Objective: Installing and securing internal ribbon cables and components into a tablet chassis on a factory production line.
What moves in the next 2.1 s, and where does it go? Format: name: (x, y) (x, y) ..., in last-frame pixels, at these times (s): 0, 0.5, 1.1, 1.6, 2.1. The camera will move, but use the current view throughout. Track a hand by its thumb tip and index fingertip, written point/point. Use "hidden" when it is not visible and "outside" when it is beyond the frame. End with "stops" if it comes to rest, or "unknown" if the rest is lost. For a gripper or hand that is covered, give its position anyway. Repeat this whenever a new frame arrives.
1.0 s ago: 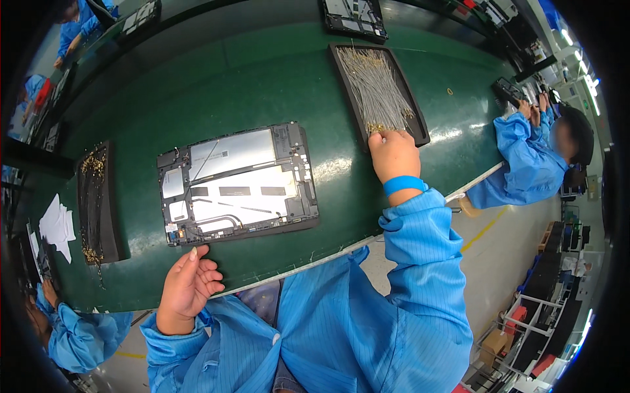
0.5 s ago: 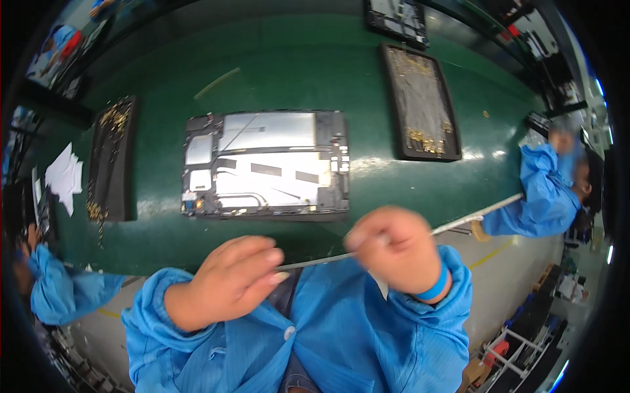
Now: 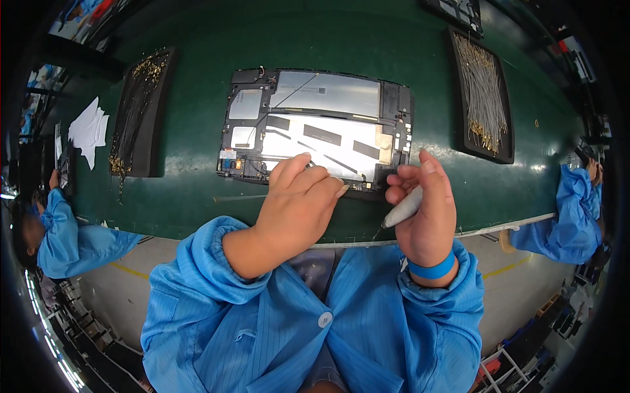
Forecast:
open tablet chassis: (317, 130) (317, 130) (317, 130) (325, 126) (296, 41)
thin grey cable with gold connectors: (258, 197) (253, 210) hidden hidden hidden
white pointed hand tool: (402, 210) (383, 190) (410, 202) (426, 210) (386, 107)
left hand: (330, 193)/(337, 183) (332, 196)/(339, 184) (341, 194)/(344, 185) (240, 159)/(231, 147) (226, 125)/(206, 117)
right hand: (428, 165)/(412, 152) (411, 182)/(408, 159) (372, 171)/(372, 162) (431, 158)/(420, 172) (359, 43)/(355, 65)

